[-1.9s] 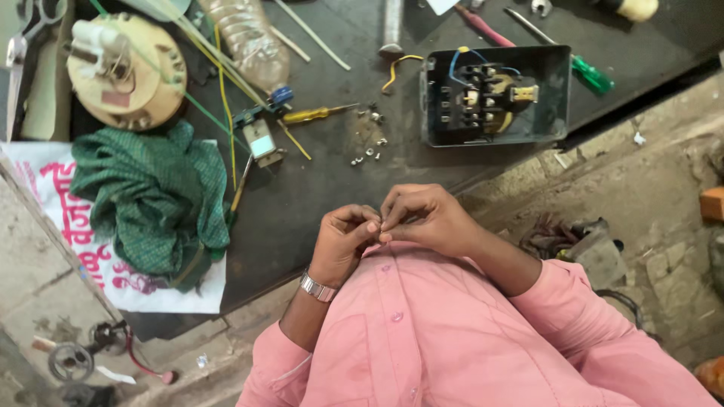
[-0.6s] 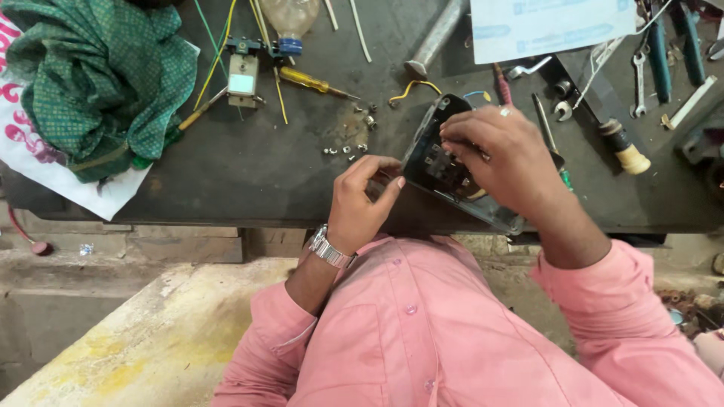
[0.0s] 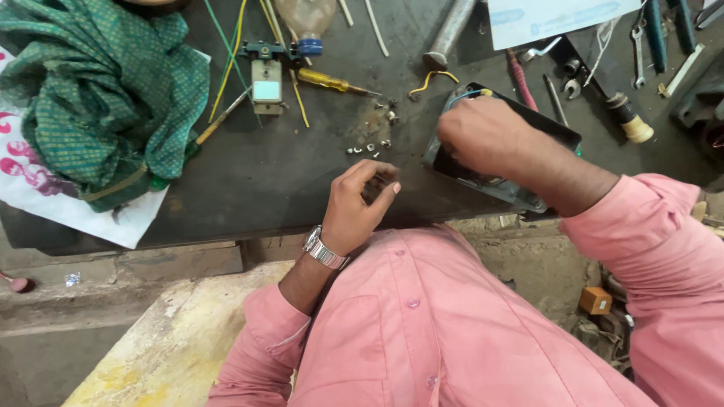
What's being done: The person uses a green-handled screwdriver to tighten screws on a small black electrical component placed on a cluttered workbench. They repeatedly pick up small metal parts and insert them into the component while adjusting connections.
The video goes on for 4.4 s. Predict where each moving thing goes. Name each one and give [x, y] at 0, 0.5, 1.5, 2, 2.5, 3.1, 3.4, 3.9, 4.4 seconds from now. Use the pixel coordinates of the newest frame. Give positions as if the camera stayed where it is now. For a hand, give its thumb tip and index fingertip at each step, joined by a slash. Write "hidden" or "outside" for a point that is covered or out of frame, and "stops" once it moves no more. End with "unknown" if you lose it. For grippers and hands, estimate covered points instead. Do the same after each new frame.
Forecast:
black electrical switch box: [505, 150] [522, 146] [512, 151] [507, 150] [499, 145] [502, 148] [504, 149] stops
left hand: [397, 185]/[394, 173] [387, 194]/[382, 182] [400, 197]/[395, 184] [401, 196]/[396, 182] [405, 185]/[402, 171] [439, 162]/[445, 139] [439, 159]/[442, 143] [441, 157]/[442, 147] [443, 157]/[440, 151]
right hand: [455, 148]/[456, 145] [469, 136]/[466, 133] [456, 148]/[455, 146] [452, 150]/[459, 155] [445, 147]/[449, 140] [452, 140]/[458, 135] [451, 147]/[458, 138] [450, 155]/[452, 140] [626, 161]/[619, 144]

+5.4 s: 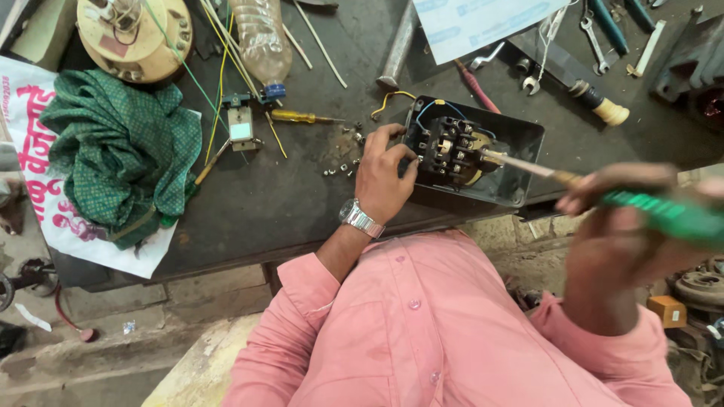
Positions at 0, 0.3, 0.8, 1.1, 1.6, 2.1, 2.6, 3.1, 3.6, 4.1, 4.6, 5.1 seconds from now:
green-handled screwdriver: [583, 184] [478, 202] [456, 187] [449, 187] [448, 183] [459, 178] [455, 168] [444, 169] [443, 167] [445, 161] stops
left hand: [415, 163]/[411, 158] [414, 164]/[409, 159] [412, 163]/[409, 159] [412, 163]/[408, 159] [412, 165]/[410, 152] [414, 166]/[414, 155] [413, 165]/[415, 155] [411, 165]/[416, 153] [413, 164]/[417, 152] [409, 167]/[416, 150] [387, 150]/[385, 131] [329, 180]/[326, 165]
right hand: [634, 196]/[627, 183] [489, 208]/[530, 200] [454, 188]/[485, 175] [444, 187]/[474, 174] [444, 182]/[474, 170] [456, 171]/[491, 154] [454, 164]/[508, 139] [477, 178]/[481, 156] [457, 173]/[465, 153] [463, 173]/[460, 142] [453, 158]/[459, 133] [455, 151]/[460, 133]

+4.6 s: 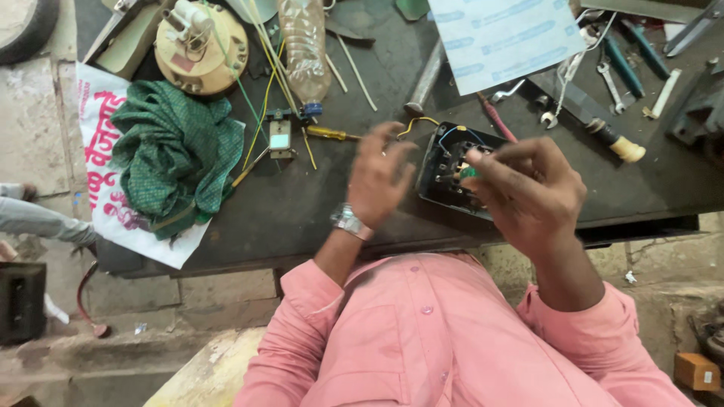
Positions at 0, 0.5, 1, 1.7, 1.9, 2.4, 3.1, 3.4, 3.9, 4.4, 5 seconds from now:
green-handled screwdriver: [466, 173] [465, 172] [462, 173] [465, 185] [465, 182] [451, 189] [433, 199] [420, 198] [398, 196] [424, 189] [425, 187]
small metal terminal screw: [351, 186] [351, 186] hidden hidden hidden [389, 183] hidden hidden hidden [368, 189] [375, 196]
left hand: [409, 168]/[409, 150] [353, 194]/[352, 179] [372, 190]/[370, 183] [367, 186]/[367, 183] [371, 187]/[368, 183] [380, 189]/[375, 180] [319, 197]/[328, 187] [328, 195]/[325, 190] [346, 195]/[336, 184] [361, 196]/[355, 180] [369, 198]/[358, 191]
right hand: [469, 172]/[475, 149] [471, 163]/[475, 146] [469, 172]/[467, 147] [464, 181]/[466, 155] [482, 189]/[472, 155] [468, 191]/[485, 167] [353, 222]/[339, 193] [358, 213]/[356, 202] [372, 202]/[373, 188] [386, 194]/[383, 180] [386, 200]/[394, 190]

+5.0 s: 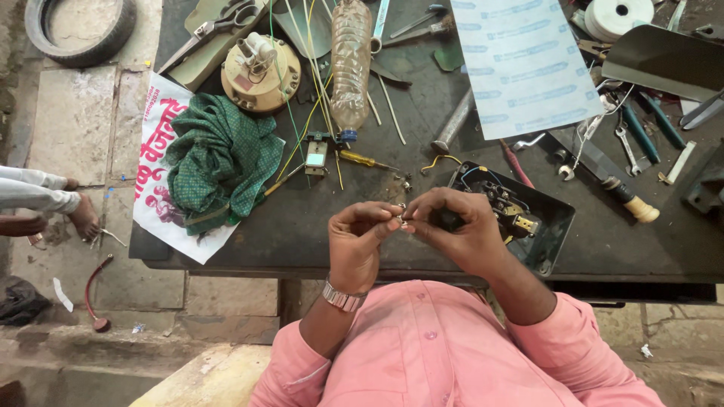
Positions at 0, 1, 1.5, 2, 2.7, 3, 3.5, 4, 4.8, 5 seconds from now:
green-handled screwdriver: [449, 219] [450, 223] [453, 224] [489, 196] [516, 219] [559, 225] [579, 252] [576, 251] [576, 239] [574, 237]
small metal terminal screw: [402, 222] [402, 227] [401, 223] [441, 210] [468, 197] [456, 200] [466, 195] [463, 193] hidden hidden
left hand: [395, 224]/[386, 216] [398, 234]/[389, 225] [396, 225]/[387, 227] [435, 215]/[438, 201] [463, 205]/[465, 196] [454, 202]/[454, 196] [461, 199]/[463, 188] [459, 198]/[460, 189] [464, 192]/[462, 188] [461, 192]/[464, 189]
right hand: [411, 227]/[420, 219] [409, 232]/[406, 223] [411, 228]/[406, 219] [447, 216]/[452, 202] [471, 199]/[478, 192] [523, 187]/[525, 183] [551, 212]/[554, 210] [549, 212]/[551, 209] [546, 200]/[550, 195] [544, 196]/[547, 191]

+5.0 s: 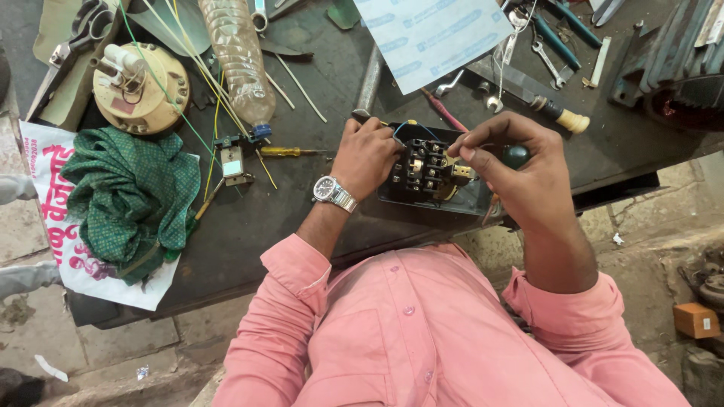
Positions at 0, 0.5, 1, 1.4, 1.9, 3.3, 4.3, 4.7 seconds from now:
black electrical switch box: [441, 168] [439, 169] [437, 170] [435, 170] [437, 169] [430, 191] stops
green-handled screwdriver: [503, 184] [460, 161] [427, 150] [415, 149] [420, 145] [409, 147] [403, 149] [401, 147]
left hand: [396, 156]/[398, 152] [398, 162]/[396, 154] [395, 162]/[399, 155] [394, 161]/[398, 155] [396, 160]/[400, 152] [276, 184]/[276, 176] [347, 192]/[340, 190] [341, 190]/[340, 186]
right hand: [465, 150]/[466, 143] [511, 130]/[504, 119] [452, 102]/[447, 106] [434, 102]/[434, 92] [436, 132]/[430, 118] [421, 129]/[413, 110] [419, 134]/[403, 115] [400, 145]/[394, 119]

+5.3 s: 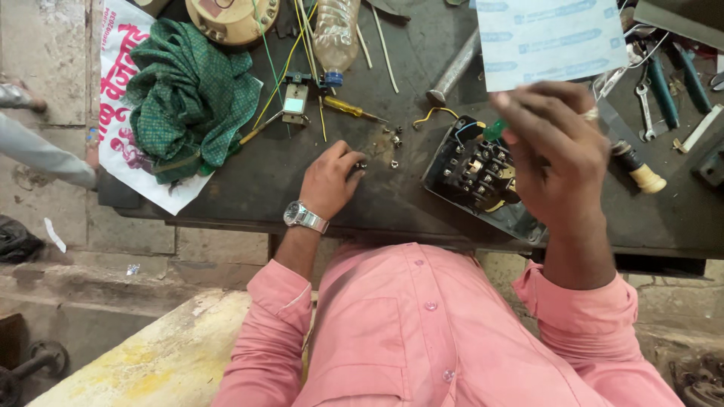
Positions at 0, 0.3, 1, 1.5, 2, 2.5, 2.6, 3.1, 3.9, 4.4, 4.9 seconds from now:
green-handled screwdriver: [486, 136] [483, 134] [458, 186] [462, 190] [464, 203] [478, 218] [471, 220] [470, 215] [503, 212] [517, 215] [527, 218]
small metal terminal screw: [361, 165] [363, 166] [414, 172] [414, 170] [417, 184] [431, 206] [423, 204] [429, 218] [457, 202] [479, 210] [480, 208]
left hand: [362, 173]/[361, 160] [362, 167]/[363, 163] [407, 176]/[412, 170] [406, 175]/[414, 169] [410, 187]/[420, 179] [423, 205]/[432, 200] [421, 203]/[428, 196] [421, 220]/[428, 212] [444, 209]/[450, 198] [469, 218]/[469, 205] [467, 212]/[469, 201]
right hand: [492, 127]/[494, 106] [493, 123]/[497, 95] [414, 191]/[424, 166] [426, 184]/[429, 172] [424, 194]/[430, 186] [441, 218]/[435, 205] [437, 215]/[430, 197] [439, 233]/[438, 216] [465, 210]/[469, 195] [487, 216]/[490, 205] [487, 211]/[498, 205]

